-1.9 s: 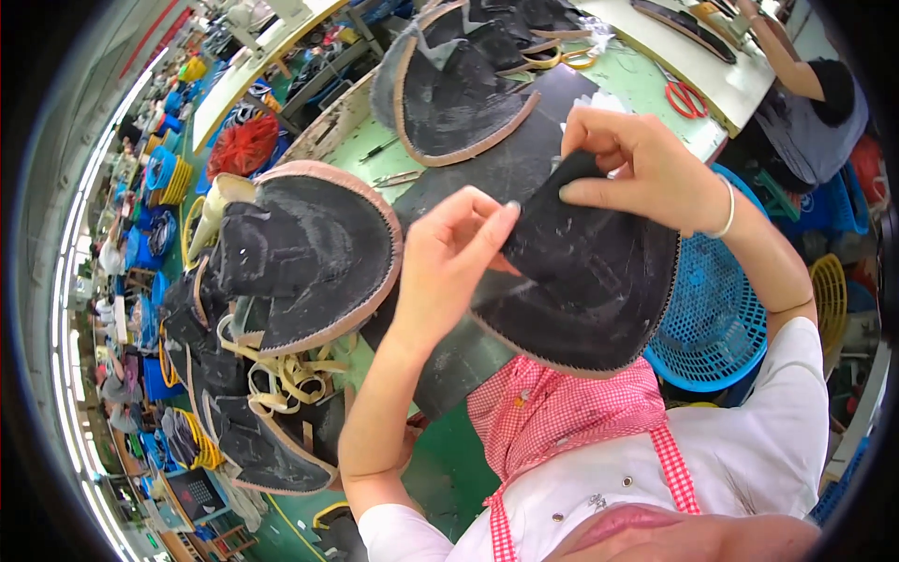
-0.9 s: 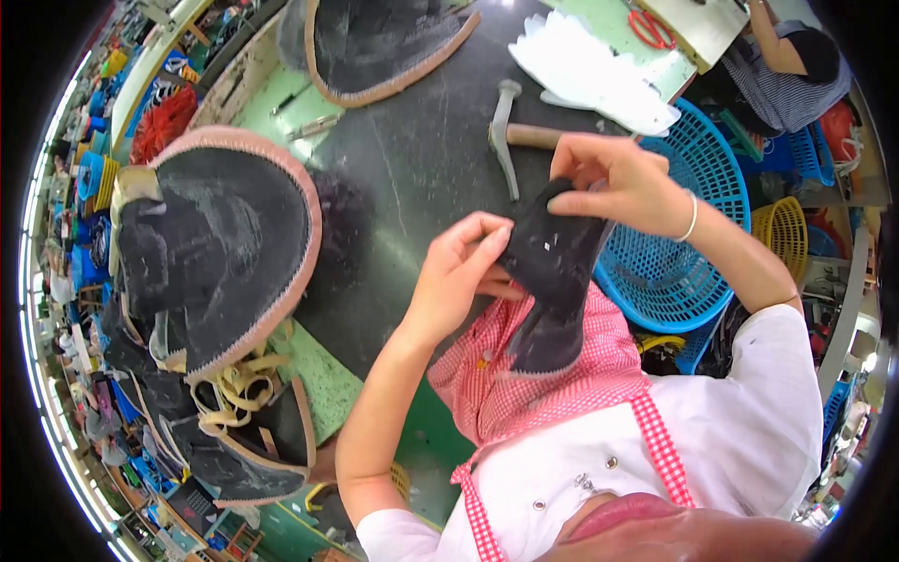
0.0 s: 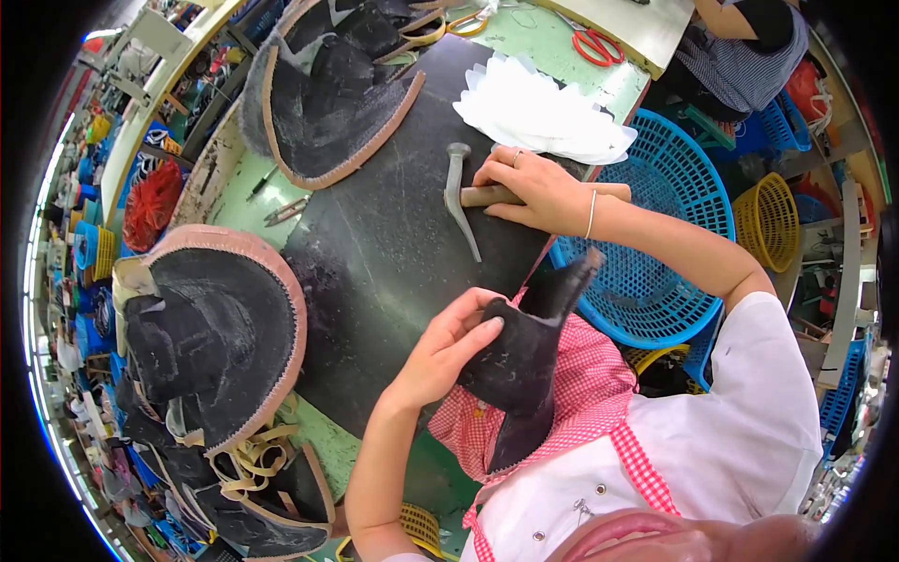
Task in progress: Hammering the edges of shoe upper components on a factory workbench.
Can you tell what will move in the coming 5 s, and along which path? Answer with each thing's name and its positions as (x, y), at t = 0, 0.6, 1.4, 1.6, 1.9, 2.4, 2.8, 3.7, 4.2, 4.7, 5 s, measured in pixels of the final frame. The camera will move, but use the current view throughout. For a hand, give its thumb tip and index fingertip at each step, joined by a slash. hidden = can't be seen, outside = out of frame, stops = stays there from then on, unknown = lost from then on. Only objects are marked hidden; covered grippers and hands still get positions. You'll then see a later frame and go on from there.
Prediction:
black shoe upper with tan trim: (523, 358) (498, 347) (483, 343) (485, 338) (483, 345) (483, 335) (496, 345) (485, 343) (483, 335) (482, 338) (482, 343)
wooden-handled hammer: (503, 195) (522, 173) (481, 273) (472, 270) (479, 281) (479, 270) (494, 278) (490, 277) (467, 251) (455, 248) (464, 285)
stack of black fur-lined shoe uppers: (214, 337) (214, 337) (214, 337) (214, 337) (214, 337) (245, 310) (249, 266) (260, 284) stops
left hand: (503, 325)/(513, 304) (454, 291)/(455, 281) (444, 297)/(442, 287) (445, 302)/(446, 292) (439, 325)/(445, 309) (285, 305)/(258, 268) (281, 235)/(258, 212) (451, 306)/(441, 290) (447, 308)/(444, 299) stops
right hand: (496, 212)/(482, 185) (508, 204)/(502, 187) (517, 295)/(496, 277) (505, 280)/(475, 253) (503, 305)/(476, 279) (494, 279)/(491, 271) (488, 301)/(463, 288) (500, 302)/(496, 288) (486, 281)/(477, 264) (479, 275)/(466, 258) (486, 295)/(483, 272)

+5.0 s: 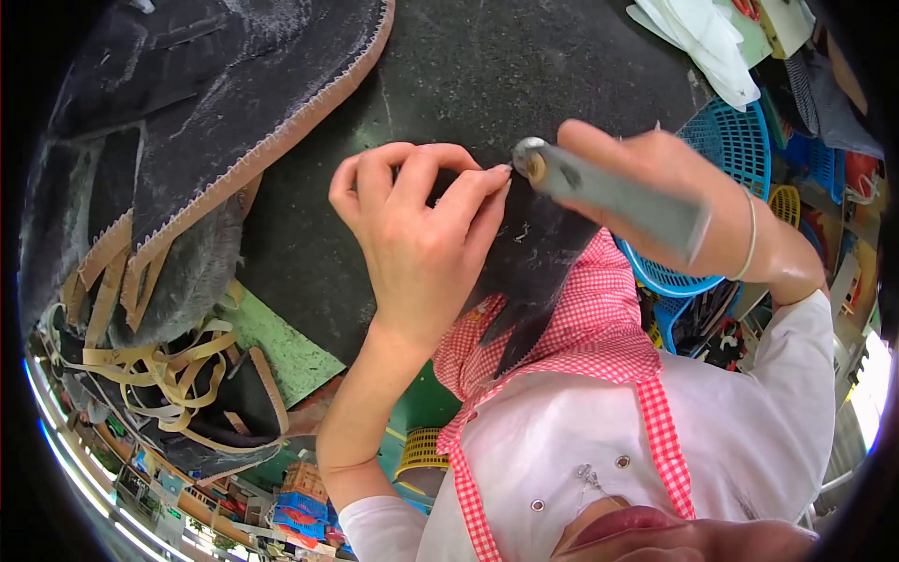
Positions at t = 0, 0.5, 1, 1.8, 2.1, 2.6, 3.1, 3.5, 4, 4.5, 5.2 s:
black shoe upper with tan trim: (531, 253) (535, 253) (538, 266) (540, 258) (539, 262) (530, 275) (532, 268) (502, 275) (538, 244) (540, 242) (545, 241)
wooden-handled hammer: (590, 187) (575, 184) (573, 167) (599, 158) (587, 156) (567, 230) (573, 195) (585, 149) (645, 173) (614, 176) (600, 147)
left hand: (489, 189)/(491, 181) (493, 194)/(492, 186) (494, 206)/(492, 197) (499, 221)/(498, 210) (487, 222)/(482, 207) (478, 234)/(474, 216) (463, 251)/(464, 238) (466, 223)/(458, 210) (496, 173)/(508, 141) (491, 182)/(519, 163) (500, 180)/(499, 170)
right hand: (573, 195)/(583, 162) (586, 189)/(565, 143) (576, 201)/(572, 165) (568, 204)/(563, 168) (578, 209)/(546, 175) (573, 227)/(559, 192) (549, 234)/(542, 196) (563, 212)/(542, 143) (627, 206)/(627, 180) (616, 195)/(605, 168) (591, 178)/(586, 149)

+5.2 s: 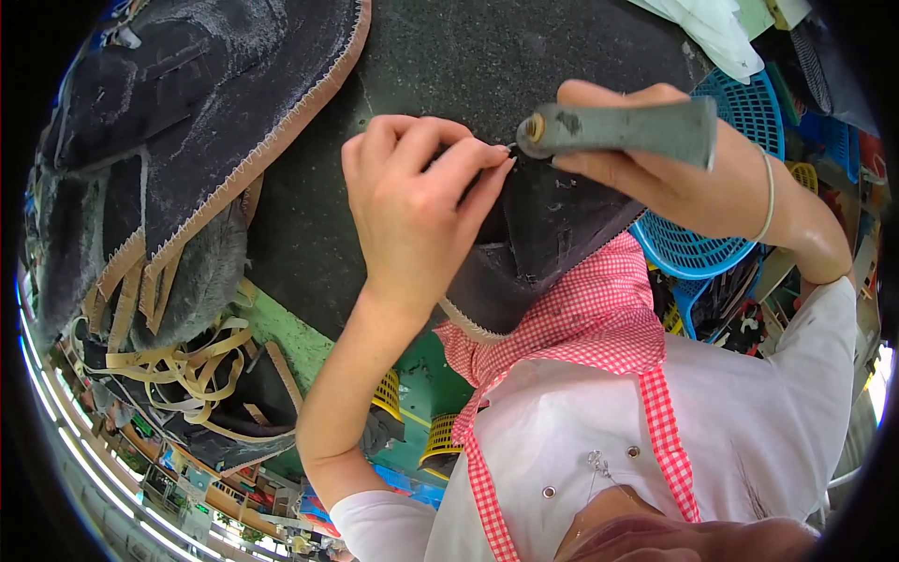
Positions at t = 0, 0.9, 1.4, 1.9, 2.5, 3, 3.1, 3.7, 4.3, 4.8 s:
black shoe upper with tan trim: (541, 228) (554, 231) (551, 230) (564, 218) (569, 248) (151, 74) (157, 62) (138, 66) hidden hidden
wooden-handled hammer: (597, 129) (589, 150) (591, 142) (589, 116) (585, 60) (611, 45) (612, 45) (618, 52) stops
black shoe upper with tan trim: hidden hidden hidden hidden outside outside outside outside outside (600, 153)
left hand: (494, 168)/(491, 158) (500, 171)/(496, 166) (499, 179)/(488, 162) (508, 180)/(505, 168) (513, 183)/(496, 135) (125, 87)/(120, 54) (130, 89)/(126, 54) (252, 51)/(203, 20) unknown
right hand: (581, 163)/(574, 134) (566, 160)/(566, 126) (576, 173)/(560, 139) (575, 149)/(550, 104) (566, 83)/(563, 50) (573, 48)/(570, 10) (569, 30)/outside unknown

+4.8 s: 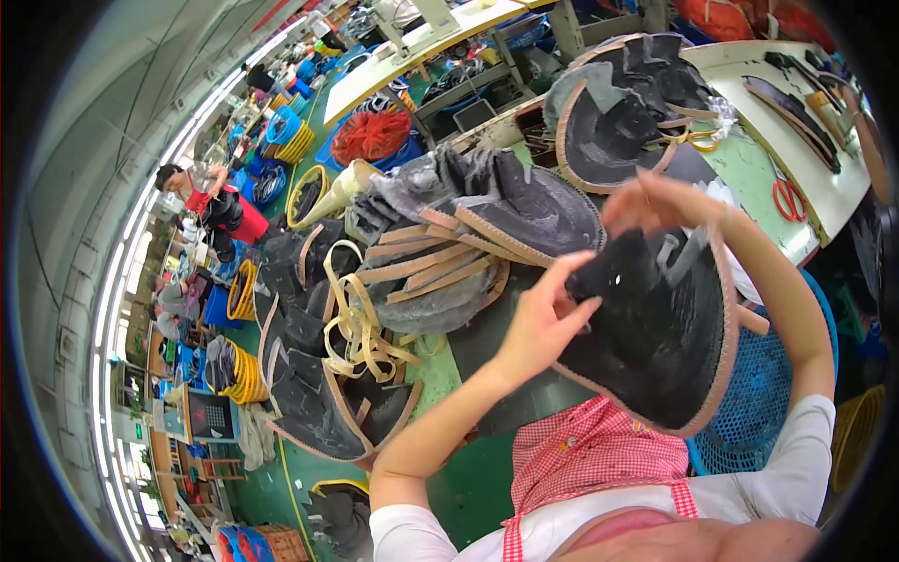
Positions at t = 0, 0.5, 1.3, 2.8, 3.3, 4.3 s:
wooden-handled hammer: (730, 309) (682, 286) (662, 361) (641, 362) (645, 341) (642, 354)
black shoe upper with tan trim: (653, 323) (640, 422) (613, 381) (606, 388) (613, 384) (609, 392)
left hand: (599, 305)/(588, 253) (650, 401)/(655, 401) (607, 344)/(613, 333) (592, 362)/(600, 348) (598, 366)/(599, 356) (590, 378)/(591, 365)
right hand: (630, 204)/(618, 214) (676, 294)/(680, 283) (651, 377)/(656, 363) (643, 373)/(641, 344) (640, 358)/(641, 335) (648, 368)/(637, 347)

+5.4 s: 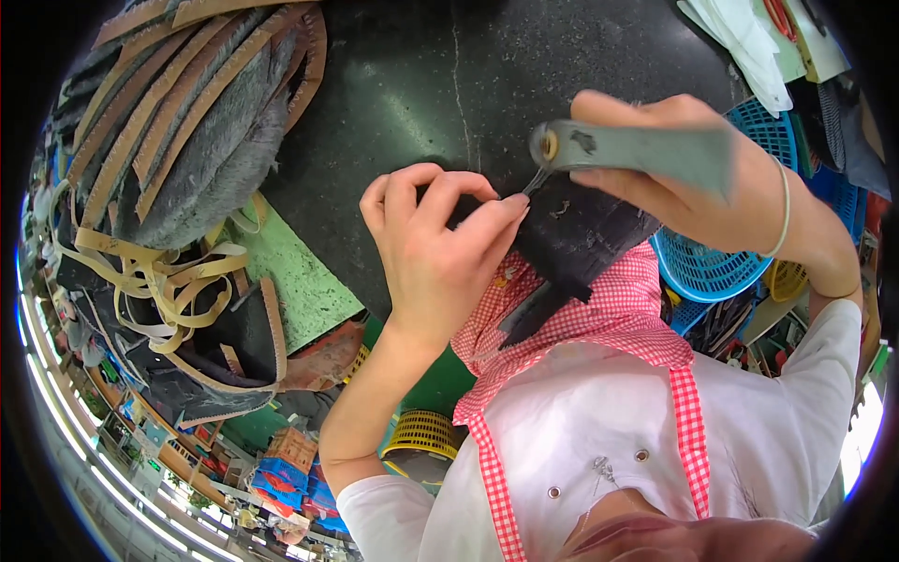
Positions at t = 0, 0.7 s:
wooden-handled hammer: (615, 149) (683, 155)
black shoe upper with tan trim: (573, 239) (574, 209)
left hand: (505, 215)/(513, 205) (578, 122)/(586, 109)
right hand: (603, 191)/(590, 150) (661, 179)/(674, 154)

